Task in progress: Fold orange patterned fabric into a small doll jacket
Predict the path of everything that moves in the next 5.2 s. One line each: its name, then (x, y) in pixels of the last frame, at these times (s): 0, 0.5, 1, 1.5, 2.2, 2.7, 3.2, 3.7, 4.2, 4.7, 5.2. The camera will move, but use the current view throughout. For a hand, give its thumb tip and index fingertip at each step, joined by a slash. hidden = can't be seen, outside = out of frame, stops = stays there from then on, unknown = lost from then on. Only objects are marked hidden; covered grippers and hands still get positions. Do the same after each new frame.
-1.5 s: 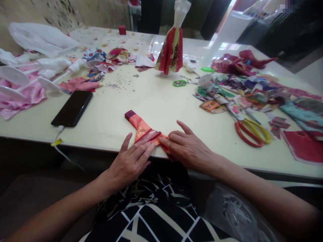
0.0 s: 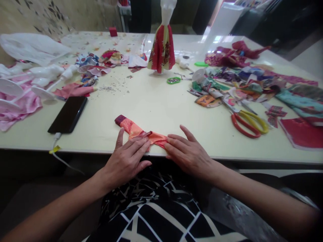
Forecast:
orange patterned fabric doll jacket: (149, 137) (150, 139) (148, 136) (141, 140) (143, 137) (141, 136) (142, 134) (146, 133) (146, 131) (150, 120) (147, 119)
left hand: (151, 161)/(153, 143) (149, 154)/(152, 148) (148, 157)/(155, 145) (123, 140)/(132, 134) (141, 127)/(139, 126) (136, 145)/(132, 140) (135, 144)/(135, 144) (133, 133)/(132, 134) (136, 124)/(132, 125) (140, 114)/(139, 111) (136, 108)/(137, 108)
right hand: (168, 153)/(164, 147) (181, 146)/(176, 150) (171, 145)/(160, 143) (154, 158)/(148, 138) (156, 156)/(146, 144) (153, 155)/(150, 150) (159, 147)/(158, 148) (170, 137)/(169, 135) (150, 137)/(154, 136) (155, 119)/(157, 126) (152, 122)/(156, 128)

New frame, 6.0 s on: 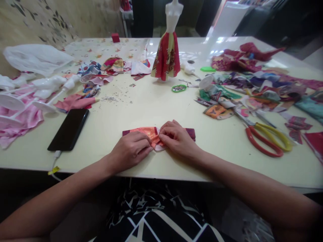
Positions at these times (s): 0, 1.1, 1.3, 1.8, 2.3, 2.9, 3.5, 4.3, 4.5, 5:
left hand: (151, 148)/(151, 149) (154, 142)/(152, 140) (151, 141)/(150, 141) (149, 142)/(150, 142) (152, 147)/(151, 145) (152, 147)/(152, 151) (147, 149)/(148, 153) (150, 148)/(150, 150) (146, 149)/(147, 151) (144, 150)/(146, 153)
right hand: (161, 134)/(166, 143) (161, 135)/(165, 145) (160, 135)/(164, 144) (161, 135)/(164, 143) (162, 138)/(166, 145) (161, 138)/(166, 146) (159, 140)/(161, 147) (159, 140)/(162, 146) (159, 140)/(163, 147) (160, 142)/(166, 149)

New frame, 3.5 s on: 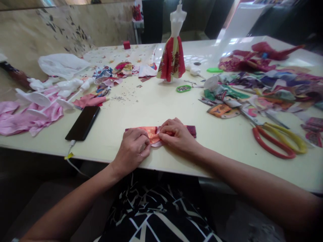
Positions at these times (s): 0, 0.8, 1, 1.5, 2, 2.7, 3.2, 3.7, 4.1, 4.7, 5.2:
left hand: (149, 142)/(149, 145) (152, 142)/(151, 144) (148, 142)/(149, 144) (145, 142)/(147, 145) (153, 142)/(152, 144) (149, 144)/(151, 147) (150, 144)/(151, 145) (153, 141)/(153, 138) (148, 141)/(150, 143) (144, 146)/(145, 147) (144, 146)/(145, 146)

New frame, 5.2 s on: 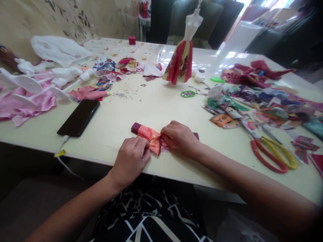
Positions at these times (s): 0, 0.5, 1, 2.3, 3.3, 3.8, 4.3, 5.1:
orange patterned fabric doll jacket: (158, 140) (159, 139) (158, 140) (160, 136) (156, 136) (162, 138) stops
left hand: (147, 149)/(148, 149) (146, 148)/(150, 147) (150, 149)/(156, 145) (146, 151)/(157, 147) (155, 140)/(152, 140) (157, 145)/(161, 140) (158, 145)/(163, 142) (157, 149)/(163, 143)
right hand: (164, 135)/(166, 140) (166, 132)/(164, 138) (163, 139)/(155, 138) (165, 132)/(152, 127) (159, 150)/(156, 149) (166, 141)/(171, 143) (172, 139)/(172, 144) (174, 131)/(172, 133)

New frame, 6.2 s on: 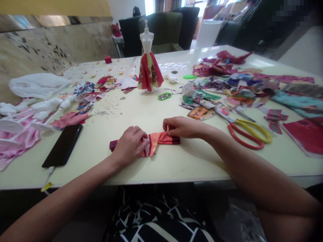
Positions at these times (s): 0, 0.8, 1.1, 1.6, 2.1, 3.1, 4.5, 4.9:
orange patterned fabric doll jacket: (151, 143) (151, 142) (151, 143) (151, 144) (151, 146) (152, 142) (155, 137) (156, 137)
right hand: (170, 133)/(168, 133) (171, 129)/(165, 127) (160, 140)/(165, 142) (165, 140)/(167, 145) (156, 148)/(155, 148) (161, 154)/(164, 158) (161, 141)/(162, 139) (166, 140)/(165, 139)

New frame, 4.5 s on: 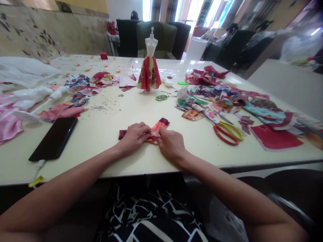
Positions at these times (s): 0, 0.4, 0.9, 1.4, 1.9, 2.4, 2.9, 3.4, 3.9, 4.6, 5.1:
orange patterned fabric doll jacket: (154, 133) (156, 133) (158, 133) (157, 133) (157, 130) (156, 131) (155, 131) (156, 132) (156, 132) (163, 135) (167, 138)
left hand: (150, 134)/(151, 137) (151, 134)/(151, 138) (154, 133)/(157, 131) (154, 129)/(156, 131) (160, 129)/(157, 127) (159, 128)/(156, 129) (156, 129)/(156, 130) (156, 131)/(156, 131) (157, 128)/(155, 131) (158, 137)/(164, 134) (159, 137)/(165, 135)
right hand: (160, 136)/(161, 135) (165, 136)/(163, 135) (161, 137)/(161, 139) (161, 132)/(160, 132) (161, 123)/(161, 130) (158, 130)/(160, 133) (160, 134)/(163, 133) (160, 133)/(163, 134) (163, 131)/(166, 132) (169, 137)/(173, 137) (176, 144)/(176, 147)

